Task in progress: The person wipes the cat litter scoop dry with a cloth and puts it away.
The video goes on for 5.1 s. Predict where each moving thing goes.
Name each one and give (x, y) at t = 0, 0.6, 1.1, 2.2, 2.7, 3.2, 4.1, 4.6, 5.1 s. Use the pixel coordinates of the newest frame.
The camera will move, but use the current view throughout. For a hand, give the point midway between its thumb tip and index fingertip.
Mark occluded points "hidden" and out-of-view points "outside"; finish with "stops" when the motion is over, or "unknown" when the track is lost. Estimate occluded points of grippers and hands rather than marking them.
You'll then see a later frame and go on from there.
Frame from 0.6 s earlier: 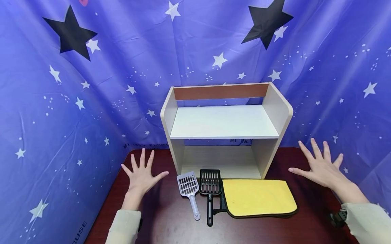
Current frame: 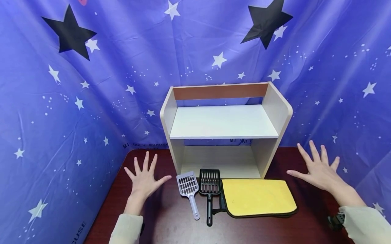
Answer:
right hand: (297, 158) (293, 161) (290, 163) (278, 174) (273, 179) (269, 181) (266, 185) (268, 189) (269, 189)

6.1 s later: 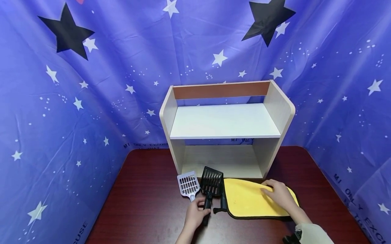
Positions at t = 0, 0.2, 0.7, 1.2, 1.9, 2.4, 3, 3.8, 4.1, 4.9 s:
black cat litter scoop: (210, 190) (211, 189) (212, 190) (210, 183) (206, 174) (209, 171) (216, 174) (218, 176) (218, 178) (219, 179)
yellow cloth with black trim: (260, 199) (258, 201) (253, 193) (249, 195) (241, 184) (247, 188) (240, 185) (234, 182) stops
left hand: (211, 206) (209, 206) (203, 200) (198, 195) (192, 189) (194, 185) (201, 187) (207, 187) stops
right hand: (264, 189) (264, 189) (263, 186) (257, 182) (253, 175) (248, 178) (242, 172) (238, 165) (238, 165) (243, 165)

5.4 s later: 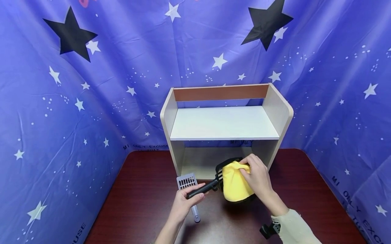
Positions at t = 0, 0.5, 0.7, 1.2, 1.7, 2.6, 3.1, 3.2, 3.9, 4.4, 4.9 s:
right hand: (245, 166) (247, 166) (248, 166) (250, 165) (244, 168) (236, 169) (236, 167) (237, 167) (242, 164) (246, 164) (249, 166)

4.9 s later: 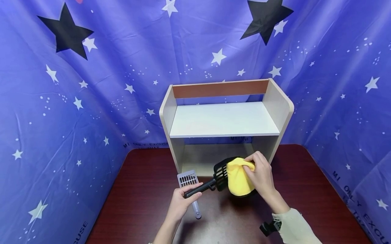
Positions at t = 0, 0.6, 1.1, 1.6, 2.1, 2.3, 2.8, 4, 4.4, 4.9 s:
black cat litter scoop: (219, 178) (216, 178) (217, 177) (218, 179) (218, 177) (218, 177) (215, 177) (208, 175) (204, 175) (206, 179)
yellow cloth with black trim: (240, 177) (240, 177) (235, 179) (234, 180) (235, 179) (235, 178) (236, 177) (239, 176) (242, 175) (247, 169)
left hand: (205, 190) (201, 189) (203, 188) (205, 188) (203, 189) (202, 189) (200, 188) (190, 187) (185, 187) (184, 188)
right hand: (249, 163) (250, 163) (242, 166) (238, 166) (241, 164) (242, 164) (245, 163) (247, 162) (251, 161) (256, 159)

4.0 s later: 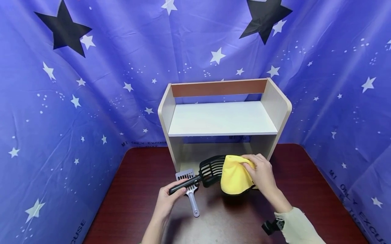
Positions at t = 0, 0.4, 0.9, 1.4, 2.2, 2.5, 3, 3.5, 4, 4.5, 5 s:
black cat litter scoop: (206, 174) (203, 174) (204, 178) (208, 180) (215, 185) (217, 186) (216, 189) (214, 189) (210, 186) (210, 185) (215, 187)
yellow cloth with black trim: (237, 175) (240, 173) (245, 168) (243, 165) (236, 168) (234, 172) (231, 176) (235, 177) (241, 180) (246, 180) (240, 175)
right hand: (245, 161) (249, 160) (254, 158) (250, 156) (237, 161) (231, 168) (230, 172) (235, 171) (240, 171) (245, 170) (239, 167)

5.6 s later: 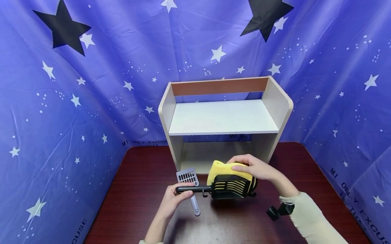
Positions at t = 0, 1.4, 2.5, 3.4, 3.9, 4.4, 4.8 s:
black cat litter scoop: (219, 188) (216, 184) (212, 179) (215, 181) stops
yellow cloth with black trim: (232, 174) (243, 176) (251, 177) (240, 165) (233, 163) (227, 165) (224, 168)
left hand: (195, 189) (192, 187) (188, 185) (192, 185) stops
right hand: (232, 169) (243, 169) (252, 166) (243, 157) (236, 155) (229, 159) (225, 167)

